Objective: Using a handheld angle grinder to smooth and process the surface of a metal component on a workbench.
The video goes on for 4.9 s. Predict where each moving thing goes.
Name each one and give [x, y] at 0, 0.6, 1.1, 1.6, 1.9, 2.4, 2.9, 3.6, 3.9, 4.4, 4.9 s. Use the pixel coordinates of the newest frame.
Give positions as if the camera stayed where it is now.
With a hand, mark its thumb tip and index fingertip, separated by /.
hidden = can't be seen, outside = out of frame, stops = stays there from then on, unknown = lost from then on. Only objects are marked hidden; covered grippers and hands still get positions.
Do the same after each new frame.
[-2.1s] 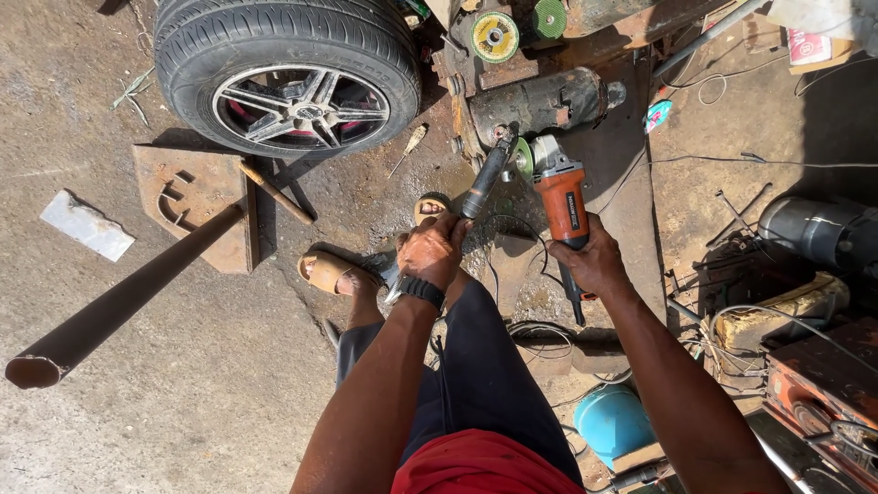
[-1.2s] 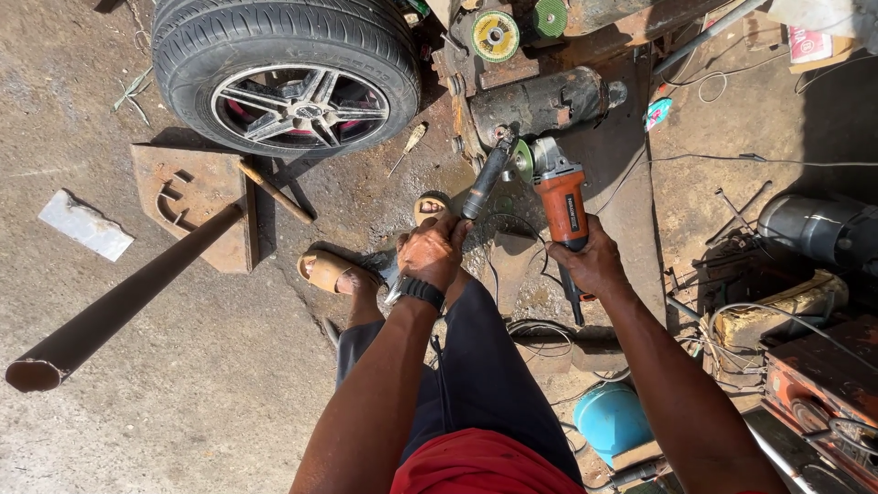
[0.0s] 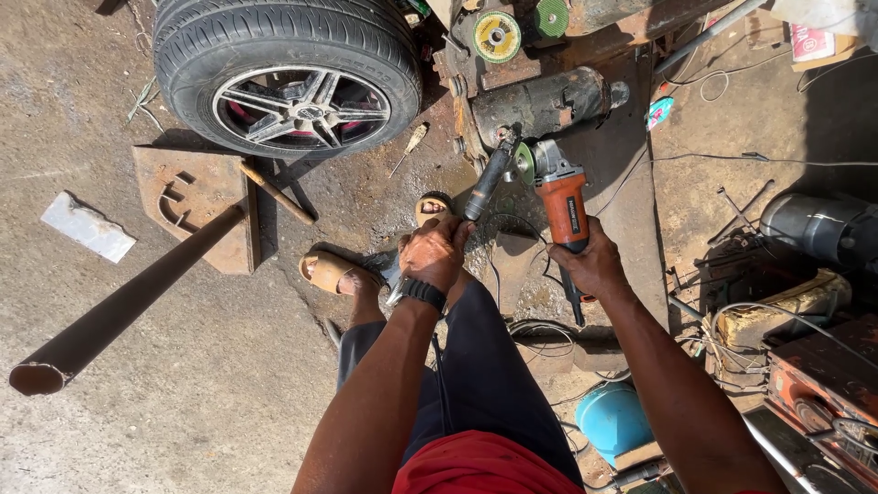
orange angle grinder with green disc: [565, 210] [564, 210] [564, 211] [563, 210] [564, 211] [563, 212] [562, 211] [561, 212] [561, 212] [560, 212] [574, 236]
right hand: [548, 249]/[570, 227] [547, 249]/[568, 227] [546, 251]/[569, 228] [546, 251]/[568, 226] [545, 251]/[568, 228] [545, 250]/[568, 228] [546, 250]/[567, 227] [542, 249]/[565, 230] [543, 249]/[566, 230] [544, 247]/[565, 228] [555, 270]/[577, 252]

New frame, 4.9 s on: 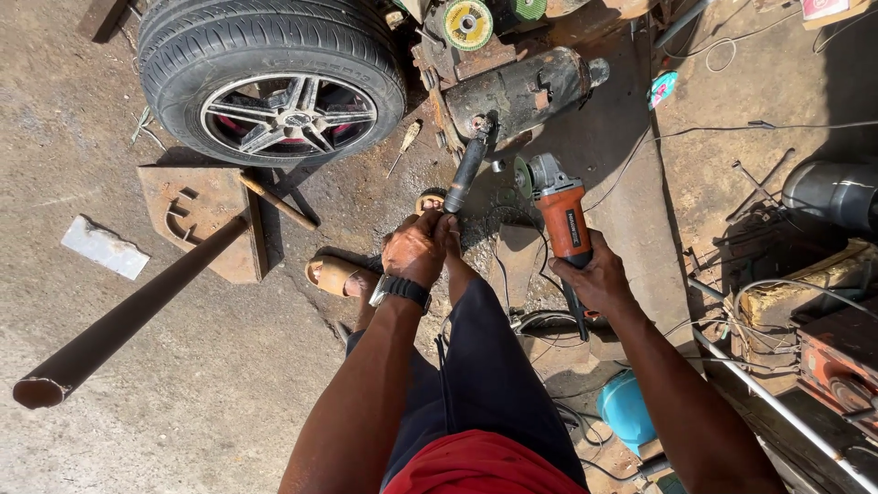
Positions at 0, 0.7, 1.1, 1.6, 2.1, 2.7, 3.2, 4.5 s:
orange angle grinder with green disc: [565, 224] [562, 179] [560, 178] [560, 178] [568, 175] [567, 140] [564, 133] [567, 152]
right hand: [547, 260]/[570, 240] [542, 226]/[566, 205] [542, 219]/[566, 198] [543, 224]/[568, 201] [549, 215]/[587, 173] [559, 178]/[589, 139] [557, 170]/[584, 132] [548, 194]/[590, 151]

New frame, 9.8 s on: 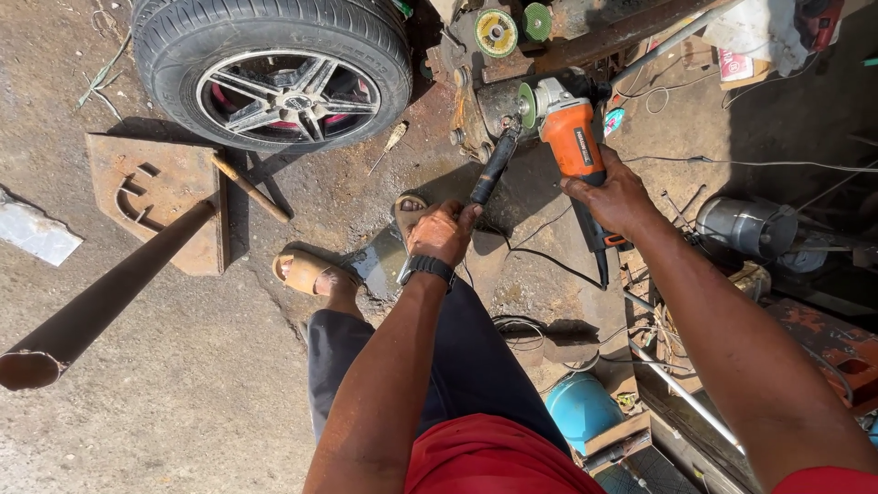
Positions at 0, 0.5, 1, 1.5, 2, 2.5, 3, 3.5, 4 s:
orange angle grinder with green disc: [575, 145] [575, 146] [576, 145] [576, 143] [577, 134] [577, 137] [578, 135] [577, 133] [573, 126]
right hand: [556, 180]/[584, 148] [559, 180]/[586, 150] [561, 181]/[588, 150] [565, 179]/[590, 149] [559, 167]/[589, 138] [563, 171]/[592, 143] [562, 172]/[591, 142] [561, 166]/[588, 139] [559, 159]/[586, 134]

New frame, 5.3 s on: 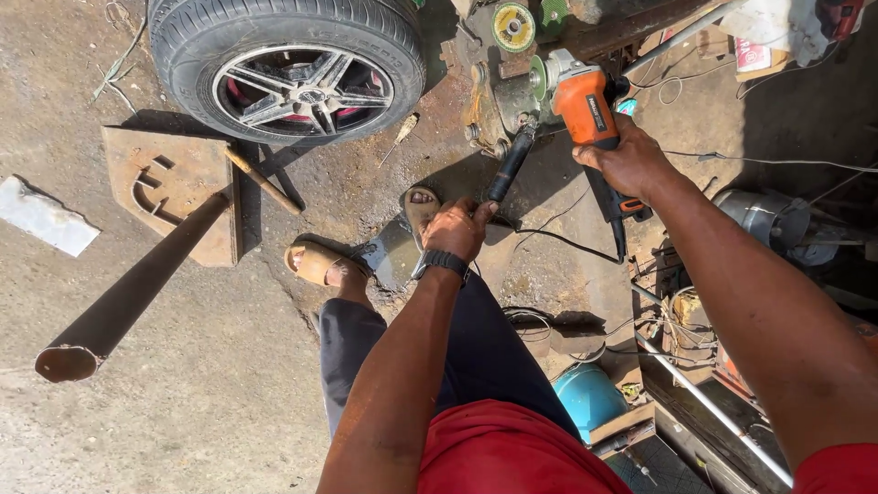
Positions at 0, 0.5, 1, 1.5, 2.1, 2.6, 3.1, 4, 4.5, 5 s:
orange angle grinder with green disc: [589, 114] [590, 113] [586, 112] [589, 113] [588, 118] [587, 116] [590, 126] [587, 129] [594, 164] [591, 177]
right hand: [572, 150]/[601, 124] [575, 150]/[601, 123] [569, 148]/[597, 119] [576, 149]/[604, 119] [573, 152]/[601, 122] [569, 149]/[598, 120] [573, 162]/[600, 137] [572, 162]/[600, 139] [585, 199]/[610, 167] [576, 211]/[601, 181]

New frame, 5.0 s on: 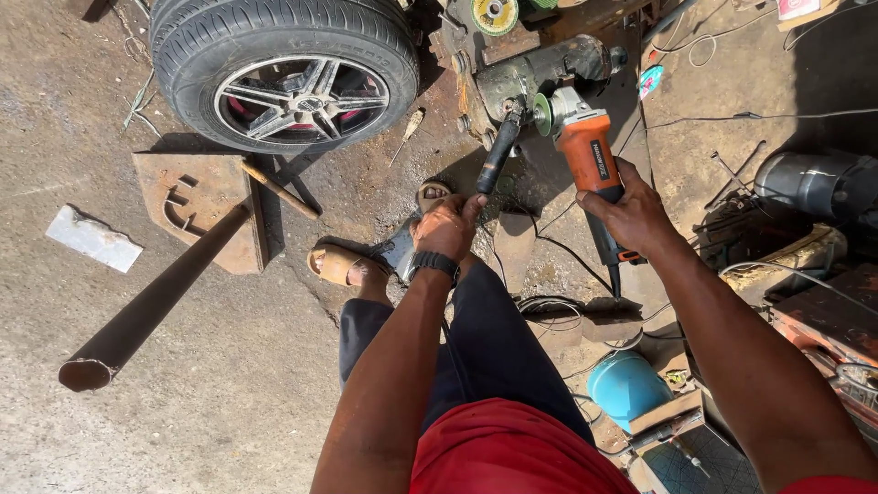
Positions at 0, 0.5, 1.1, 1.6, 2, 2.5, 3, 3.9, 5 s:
orange angle grinder with green disc: [591, 159] [586, 151] [584, 136] [583, 139] [585, 148] [581, 156] [580, 145] [579, 128] [590, 210]
left hand: [488, 191]/[470, 203] [488, 193]/[472, 204] [489, 193]/[472, 205] [490, 194]/[473, 205] [491, 193]/[474, 204] [490, 193]/[467, 201] [486, 191]/[466, 202] [490, 191]/[470, 202] [590, 291]/[568, 247]
right hand: [575, 197]/[604, 161] [568, 187]/[600, 153] [570, 173]/[604, 137] [570, 177]/[603, 142] [570, 185]/[601, 153] [567, 192]/[594, 161] [570, 183]/[599, 150] [563, 165]/[600, 130] [574, 226]/[581, 219]

